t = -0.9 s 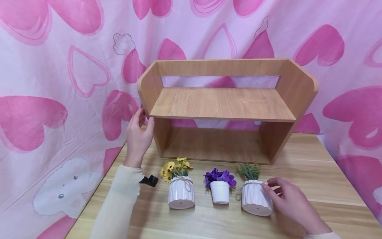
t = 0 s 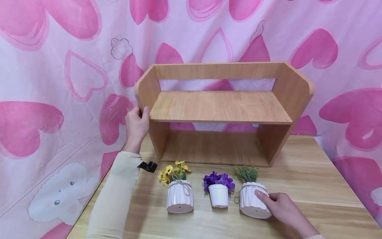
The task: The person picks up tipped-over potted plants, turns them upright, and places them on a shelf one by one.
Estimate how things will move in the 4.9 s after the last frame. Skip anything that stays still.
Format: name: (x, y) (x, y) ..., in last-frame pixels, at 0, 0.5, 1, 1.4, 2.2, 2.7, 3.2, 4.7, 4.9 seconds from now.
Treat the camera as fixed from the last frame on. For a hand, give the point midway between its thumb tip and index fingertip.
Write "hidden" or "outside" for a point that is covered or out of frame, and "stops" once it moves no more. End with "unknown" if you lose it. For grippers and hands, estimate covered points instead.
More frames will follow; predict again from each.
white ribbed pot with green plant and orange buds: (254, 197) (254, 196) (255, 193) (255, 192) stops
right hand: (261, 199) (261, 198) (264, 192) (265, 192) (268, 194) (266, 197) (268, 197) (265, 192) (265, 193)

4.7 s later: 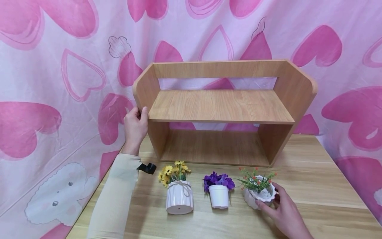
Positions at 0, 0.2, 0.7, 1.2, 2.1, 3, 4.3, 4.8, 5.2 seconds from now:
white ribbed pot with green plant and orange buds: (259, 192) (259, 192) (260, 189) (263, 178) (265, 155) (270, 125) (264, 105) (260, 100) (260, 97)
right hand: (266, 193) (266, 194) (267, 190) (271, 181) (273, 155) (281, 123) (272, 101) (269, 97) (267, 94)

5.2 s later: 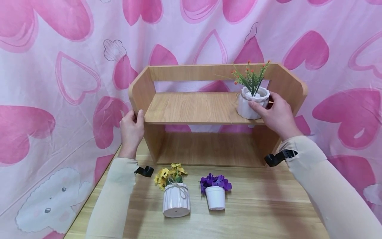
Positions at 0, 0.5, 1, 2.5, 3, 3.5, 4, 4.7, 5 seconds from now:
right hand: (260, 96) (263, 94) (273, 100) (244, 142) (238, 157) (234, 170) (229, 180) (223, 191) (222, 192)

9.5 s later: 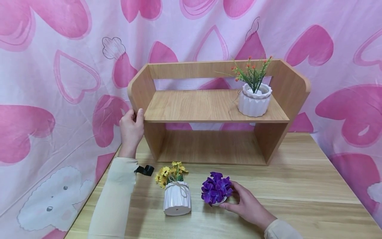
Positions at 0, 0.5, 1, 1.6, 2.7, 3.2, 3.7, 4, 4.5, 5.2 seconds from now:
small white pot with purple flowers: (217, 191) (216, 190) (216, 190) (217, 183) (214, 154) (213, 130) (212, 113) (213, 105) (209, 99) (210, 96)
right hand: (223, 195) (221, 195) (219, 197) (221, 188) (220, 161) (219, 135) (217, 115) (218, 107) (215, 100) (216, 97)

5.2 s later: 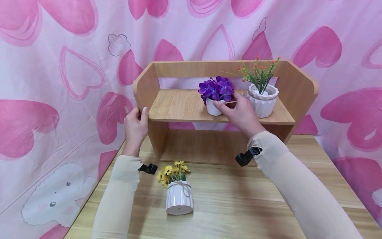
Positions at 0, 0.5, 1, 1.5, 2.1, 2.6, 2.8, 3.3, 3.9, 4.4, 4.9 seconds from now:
right hand: (222, 97) (225, 97) (230, 103) (229, 117) (221, 136) (212, 151) (209, 155) (204, 167) (195, 180) (190, 187) (186, 190)

